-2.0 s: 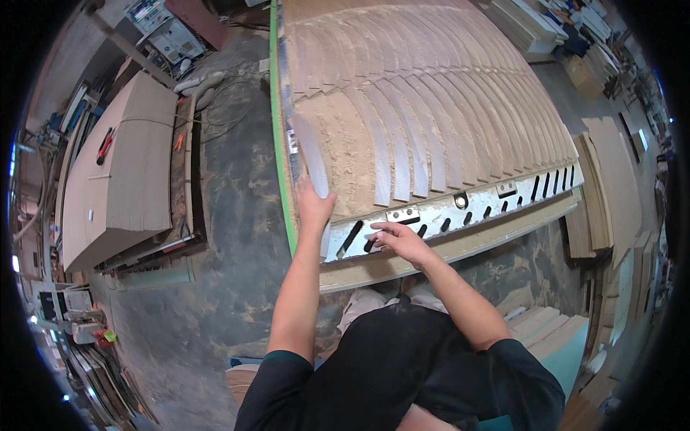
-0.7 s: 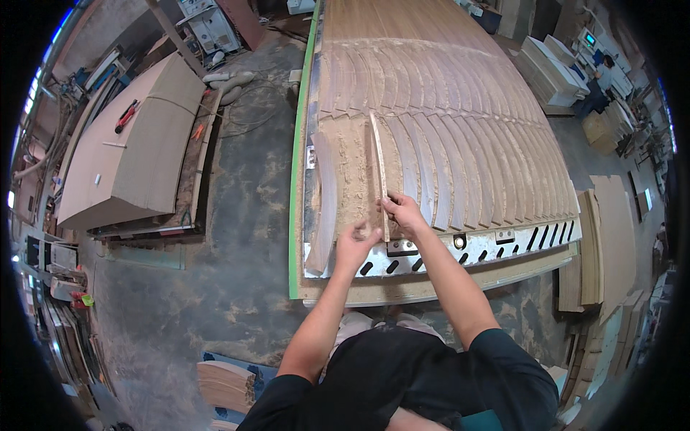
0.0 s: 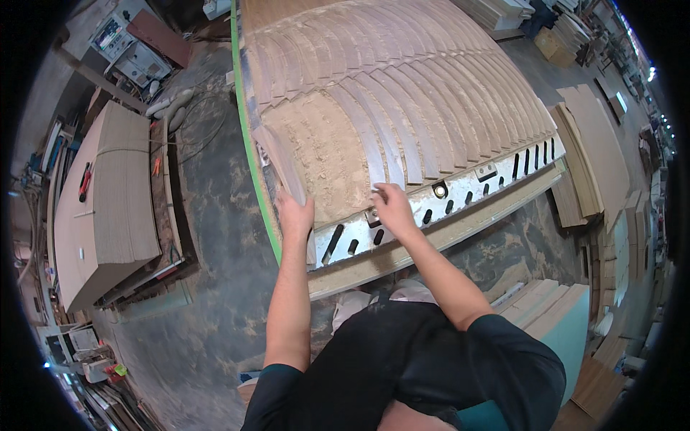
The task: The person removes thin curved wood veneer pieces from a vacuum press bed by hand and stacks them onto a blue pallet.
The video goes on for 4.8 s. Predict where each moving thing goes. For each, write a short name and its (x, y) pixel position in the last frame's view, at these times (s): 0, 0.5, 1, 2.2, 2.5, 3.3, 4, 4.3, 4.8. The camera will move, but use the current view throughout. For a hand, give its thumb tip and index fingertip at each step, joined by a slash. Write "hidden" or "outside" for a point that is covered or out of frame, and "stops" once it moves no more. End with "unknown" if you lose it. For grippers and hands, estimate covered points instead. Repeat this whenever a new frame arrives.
curved wood strip: (286, 172) (293, 187) (293, 187) (293, 187) hidden hidden hidden hidden hidden
curved wood strip: (364, 131) (364, 131) (359, 139) (329, 136) (288, 177) hidden hidden hidden hidden
curved wood strip: (383, 126) (383, 126) (384, 130) (377, 120) (347, 150) (296, 180) hidden hidden hidden
left hand: (308, 199)/(281, 188) (377, 199)/(358, 194) (375, 201)/(354, 199) (344, 183)/(328, 179) (311, 224)/(289, 220) (295, 229)/(295, 220) (293, 227)/(295, 224) (293, 213)/(294, 202) (294, 225)/(286, 210)
right hand: (375, 196)/(376, 187) (404, 200)/(405, 189) (387, 193)/(401, 180) (395, 166)/(401, 166) (361, 201)/(353, 202) (309, 240)/(323, 249) (303, 212)/(314, 200) (299, 207)/(300, 203) (299, 212)/(300, 203)

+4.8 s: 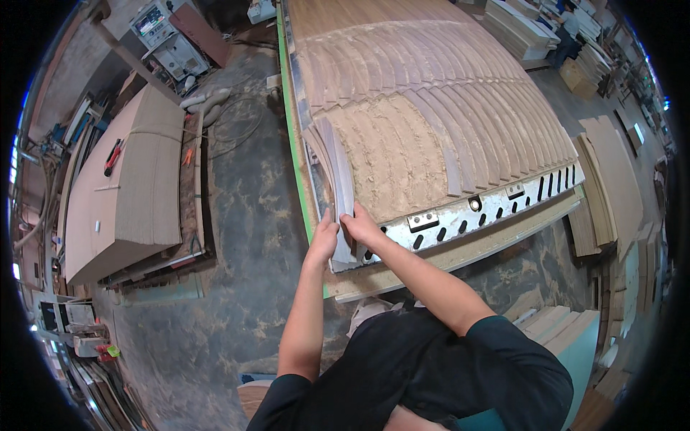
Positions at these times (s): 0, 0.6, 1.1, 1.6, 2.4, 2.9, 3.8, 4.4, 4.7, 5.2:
curved wood strip: (442, 138) (442, 138) (442, 138) (439, 139) (416, 155) (406, 159) (437, 158) (419, 167) (419, 162) (413, 159)
curved wood strip: (457, 136) (457, 136) (457, 136) (457, 136) (453, 138) (455, 138) (446, 116) (449, 147) (454, 136) (461, 113)
left hand: (337, 224)/(329, 210) (350, 209)/(334, 191) (456, 199)/(439, 195) (451, 198)/(436, 199) (425, 208)/(422, 211) (418, 208)/(422, 209) (440, 207)/(445, 205) (433, 210)/(434, 209) (427, 208)/(428, 210) (414, 217)/(415, 209)
right hand: (342, 213)/(343, 205) (353, 209)/(361, 194) (481, 204)/(483, 196) (469, 196)/(473, 185) (457, 192)/(474, 189) (460, 187)/(477, 187) (464, 149)/(467, 152) (486, 189)/(482, 191) (490, 172)/(487, 173) (493, 177)/(484, 180)

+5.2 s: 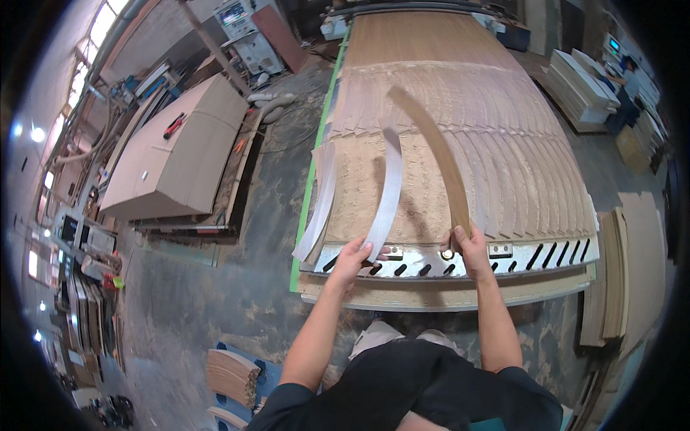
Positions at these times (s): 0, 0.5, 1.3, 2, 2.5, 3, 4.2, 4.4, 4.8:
bundle of curved wood strips: (322, 203) (322, 203) (329, 198) (332, 192) (339, 192) (253, 232) outside outside outside
curved wood strip: (390, 192) (339, 191) hidden hidden hidden hidden hidden hidden hidden
curved wood strip: (443, 156) (367, 181) (339, 189) hidden hidden hidden hidden hidden hidden
left hand: (370, 242)/(379, 237) (319, 239)/(319, 232) (307, 230)/(311, 234) (329, 211)/(336, 215) (345, 196)/(352, 205) (260, 256)/(273, 258) outside outside outside
right hand: (457, 226)/(451, 227) (362, 222)/(362, 218) (328, 222)/(335, 213) (329, 214)/(335, 214) (351, 190)/(346, 201) (264, 251)/(268, 252) outside outside outside

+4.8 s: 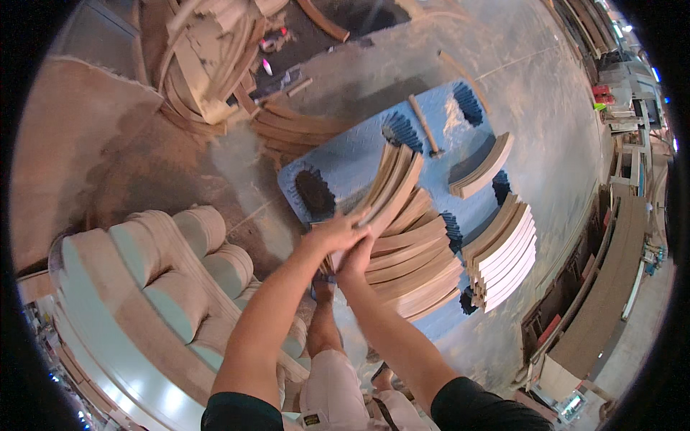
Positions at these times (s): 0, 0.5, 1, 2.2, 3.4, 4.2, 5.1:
bundle of curved wood strips: (383, 199) (365, 196) (367, 194) hidden hidden hidden hidden
left hand: (368, 228)/(367, 206) (341, 212)/(346, 203) (324, 235)/(326, 217) (470, 378)/(473, 368) outside outside outside
right hand: (369, 232)/(354, 220) (345, 219)/(333, 218) (382, 322)/(379, 328) outside outside outside outside

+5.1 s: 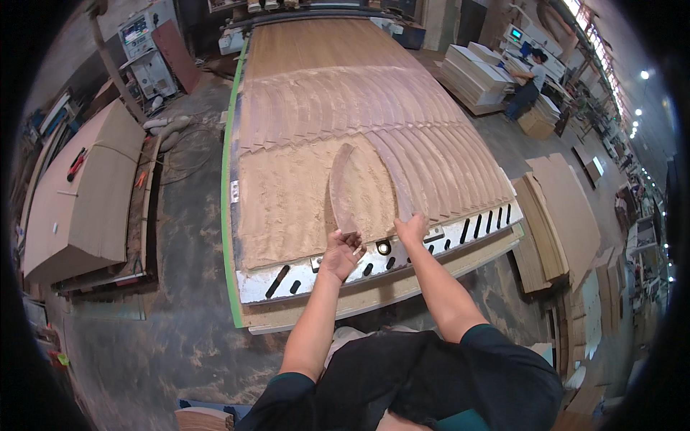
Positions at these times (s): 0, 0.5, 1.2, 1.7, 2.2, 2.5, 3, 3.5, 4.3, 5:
curved wood strip: (340, 189) (363, 187) (357, 184) (369, 198) (367, 201) (374, 198) stops
curved wood strip: (396, 176) (392, 172) (395, 183) (378, 207) (365, 205) (372, 201) (372, 201) hidden hidden hidden
left hand: (340, 230)/(353, 232) (363, 229)/(369, 224) (366, 240)/(365, 233) (380, 253)/(364, 249) (377, 260)/(360, 254) (405, 240)/(391, 236) (415, 228)/(401, 231) (425, 224)/(406, 228) (428, 219)/(410, 220) (410, 222)/(400, 224)
right hand: (396, 222)/(416, 215) (398, 210)/(404, 203) (401, 226)/(405, 220) (383, 249)/(380, 246) (420, 254)/(413, 253) (434, 238)/(428, 234) (430, 229)/(434, 220) (424, 222)/(436, 220) (428, 223)/(433, 220) (422, 216)/(437, 215)

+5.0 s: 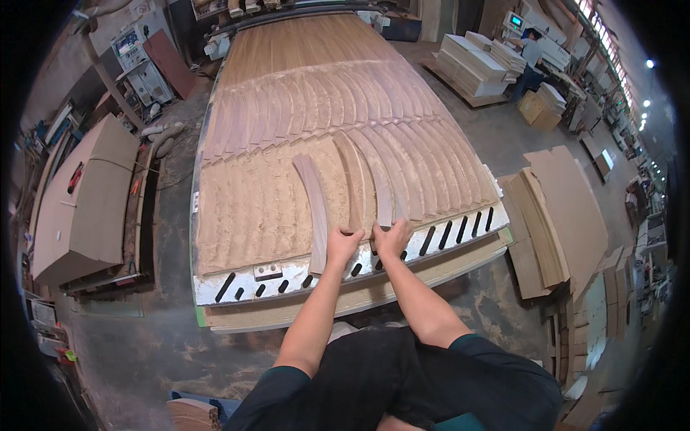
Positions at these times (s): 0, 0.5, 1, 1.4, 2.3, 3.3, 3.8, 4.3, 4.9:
curved wood strip: (355, 181) (345, 173) (355, 180) (333, 181) (316, 212) hidden hidden hidden hidden
curved wood strip: (378, 175) (384, 164) (382, 161) (377, 172) (323, 209) (314, 203) stops
curved wood strip: (396, 171) (396, 171) (396, 171) (396, 171) (396, 171) (396, 171) (396, 171) (395, 173) (377, 177)
left hand: (360, 230)/(350, 232) (361, 216)/(364, 221) (357, 219)/(362, 224) (337, 229)/(342, 233) (312, 257)/(311, 245) (321, 237)/(317, 229) (404, 228)/(389, 222) (400, 226)/(383, 221) (385, 227)/(382, 228)
right hand: (378, 224)/(396, 222) (384, 211)/(397, 198) (393, 203)/(396, 198) (386, 216)/(385, 210) (323, 255)/(324, 245) (331, 250)/(340, 238) (418, 224)/(423, 218) (409, 228)/(418, 218) (407, 219)/(425, 217)

